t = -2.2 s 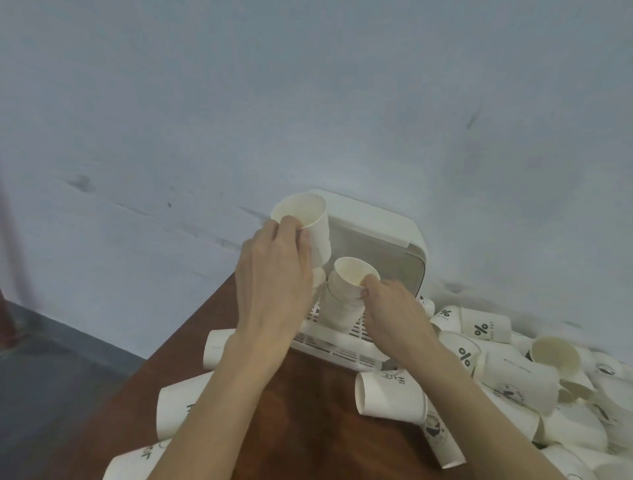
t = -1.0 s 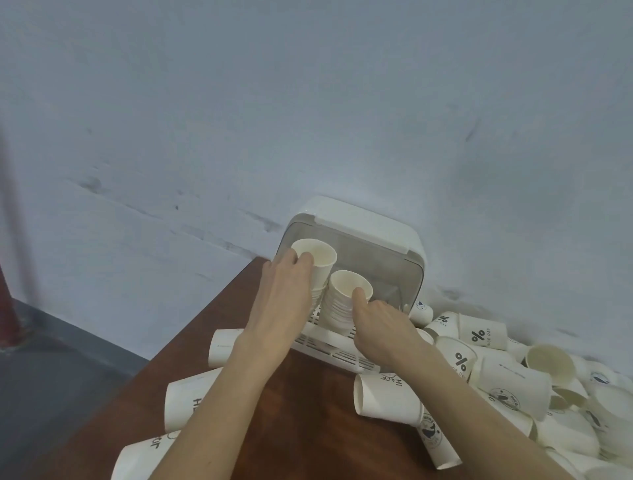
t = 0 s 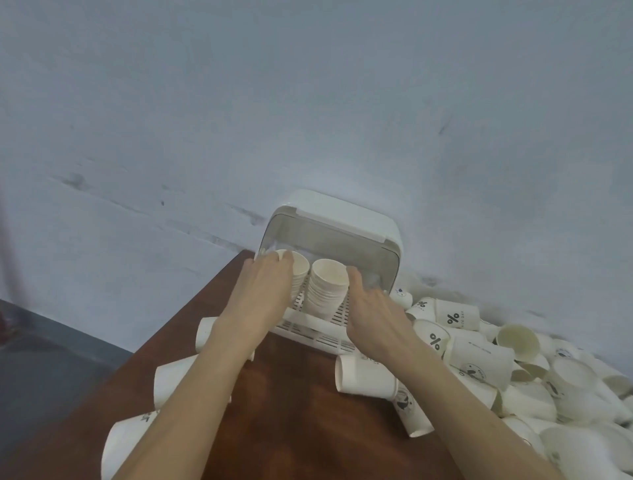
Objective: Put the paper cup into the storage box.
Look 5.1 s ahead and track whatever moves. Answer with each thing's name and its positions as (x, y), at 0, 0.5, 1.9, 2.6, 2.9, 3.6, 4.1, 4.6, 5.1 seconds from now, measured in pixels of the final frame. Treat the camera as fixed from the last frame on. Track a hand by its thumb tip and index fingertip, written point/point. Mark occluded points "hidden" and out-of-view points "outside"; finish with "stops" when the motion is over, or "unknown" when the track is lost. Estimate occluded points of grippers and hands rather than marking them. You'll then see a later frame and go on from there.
paper cup with HELLO smiley print: hidden outside outside outside outside (617, 393) outside outside outside
paper cup with bear print: hidden (615, 377) (615, 377) (615, 377) (615, 377) (615, 377) (615, 377) (615, 377) (604, 363)
left hand: (284, 271)/(290, 253) (342, 358)/(352, 336) outside outside (489, 474)/outside (627, 388)/(599, 393) outside outside outside/(632, 341)
right hand: (363, 307)/(348, 266) (426, 364)/(413, 310) outside outside/(475, 454) (539, 473)/(518, 414) outside/(621, 381) outside outside (614, 378)/(610, 375)

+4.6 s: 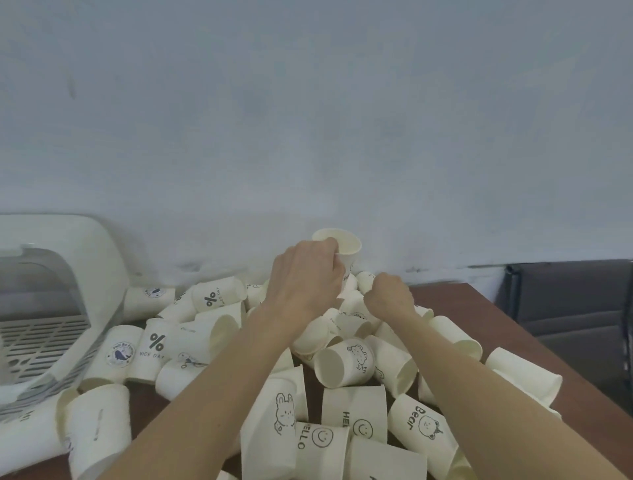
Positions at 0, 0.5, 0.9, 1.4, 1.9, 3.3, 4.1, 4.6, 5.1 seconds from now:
paper cup with HELLO smiley print: (338, 251) (322, 253) (317, 251) (294, 264) (224, 288) outside outside outside outside
paper cup with bear print: (366, 282) (365, 278) (372, 259) (345, 265) (301, 267) outside outside outside outside
left hand: (333, 251)/(328, 259) (318, 250)/(312, 260) (315, 251)/(311, 262) (290, 265)/(280, 281) (213, 276)/(211, 291) outside outside outside outside
right hand: (379, 295)/(377, 294) (373, 289)/(374, 286) (385, 271)/(380, 272) (376, 282)/(361, 281) (335, 283)/(323, 291) outside outside outside outside

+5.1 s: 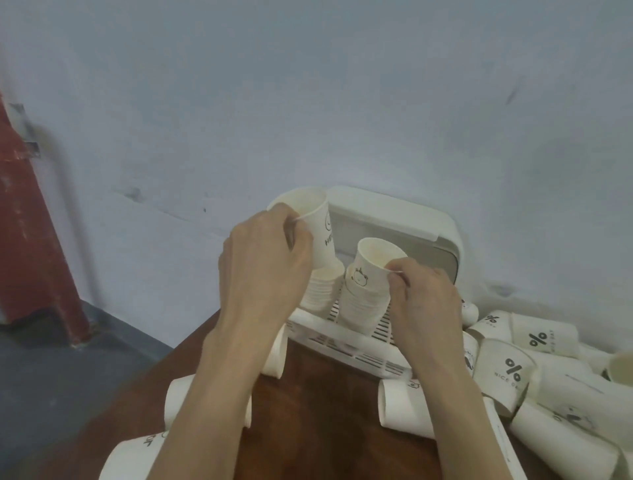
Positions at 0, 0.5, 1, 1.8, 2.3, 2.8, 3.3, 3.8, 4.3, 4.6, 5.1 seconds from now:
paper cup with HELLO smiley print: (309, 226) (305, 230) (323, 238) (324, 267) stops
paper cup with bear print: (375, 265) (369, 277) stops
white paper cup with black lettering: (405, 407) (405, 407) (405, 407) (405, 407) (405, 407) (443, 418) (429, 414) (395, 410) (427, 395) (458, 404) outside
left hand: (296, 220)/(300, 227) (294, 227)/(298, 236) (308, 236)/(313, 250) (314, 261)/(319, 266) (328, 261)/(327, 256) (472, 406)/(488, 372) (464, 422)/(472, 382) (444, 410)/(428, 373) (463, 393)/(425, 378) (507, 411)/(473, 389) outside
right hand: (398, 275)/(388, 267) (385, 283)/(374, 276) (379, 288)/(367, 280) (383, 289)/(368, 272) (409, 289)/(389, 270) (526, 346)/(504, 314) (537, 338)/(516, 305) (525, 339)/(507, 305) (518, 343)/(498, 310) (537, 349)/(516, 317) outside

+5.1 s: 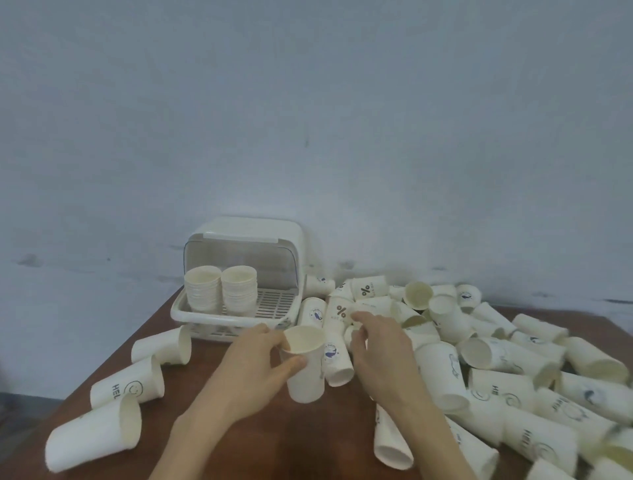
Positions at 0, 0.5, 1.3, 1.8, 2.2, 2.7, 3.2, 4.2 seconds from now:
white paper cup with black lettering: (305, 363) (364, 385) (520, 408) (632, 442) outside outside outside (559, 440)
paper cup with bear print: hidden outside outside outside outside outside outside (593, 387)
left hand: (308, 354)/(293, 358) (369, 370)/(346, 382) (525, 403)/(505, 414) outside/(625, 452) outside outside outside (551, 448)/(561, 456)
right hand: (359, 325)/(351, 305) (436, 355)/(419, 338) (586, 402)/(558, 370) outside outside outside outside outside/(628, 413)

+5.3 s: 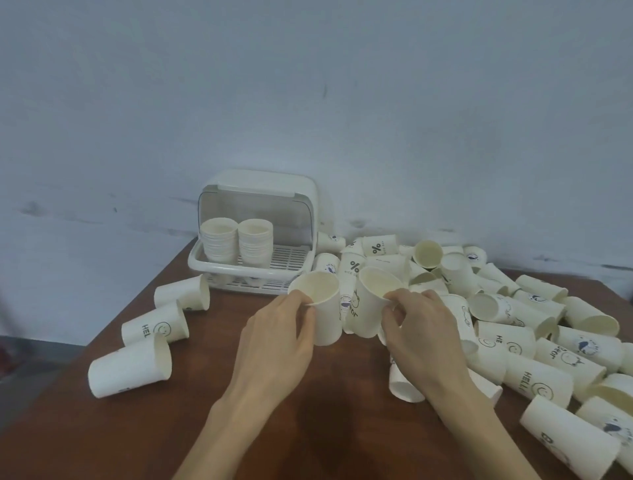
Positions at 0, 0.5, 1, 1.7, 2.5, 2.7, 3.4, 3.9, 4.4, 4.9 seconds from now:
white paper cup with black lettering: (319, 307) (257, 293) (218, 283) (209, 284) (200, 200) (202, 188) (220, 228) stops
paper cup with bear print: (374, 301) (318, 289) (270, 216) (249, 219) (253, 233) stops
left hand: (310, 308)/(314, 311) (247, 291)/(251, 295) (207, 281)/(210, 288) (198, 283)/(201, 287) (178, 203)/(189, 206) (184, 199)/(195, 197) (202, 233)/(210, 239) (210, 245)/(212, 225) (232, 296)/(240, 281) (154, 359)/(170, 353)
right hand: (391, 306)/(385, 308) (338, 289)/(332, 290) (286, 213)/(283, 217) (263, 215)/(263, 223) (267, 239)/(263, 241) (267, 240)/(263, 241) (267, 241)/(262, 239) (267, 243)/(263, 223) (289, 296)/(284, 274) (275, 335)/(277, 303)

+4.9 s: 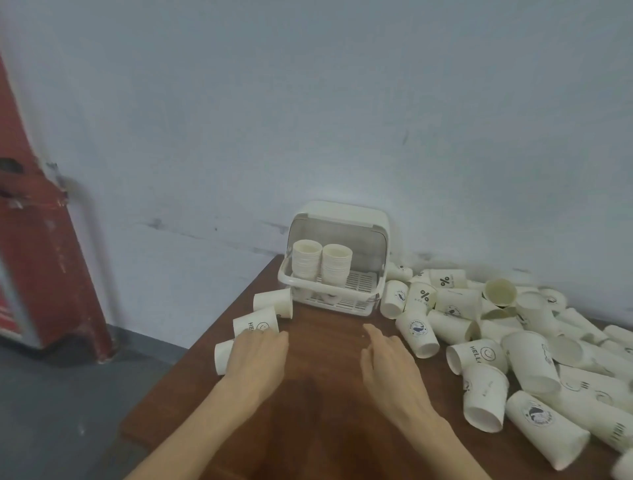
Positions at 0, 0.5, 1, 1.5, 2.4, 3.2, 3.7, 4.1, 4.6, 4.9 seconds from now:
paper cup with bear print: (226, 357) (227, 355) (223, 371) (311, 359) (444, 388) (545, 359) (573, 314) outside outside outside
left hand: (268, 348)/(277, 346) (251, 357)/(259, 358) (252, 361)/(261, 360) (311, 362)/(310, 354) (411, 370)/(403, 377) (493, 359)/(487, 368) (527, 329)/(525, 336) (593, 329)/(591, 341) outside outside
right hand: (365, 343)/(365, 316) (351, 348)/(351, 318) (345, 348)/(344, 319) (366, 358)/(366, 327) (473, 396)/(471, 361) (551, 384)/(548, 352) (571, 351)/(564, 322) (626, 355)/(613, 328) outside outside

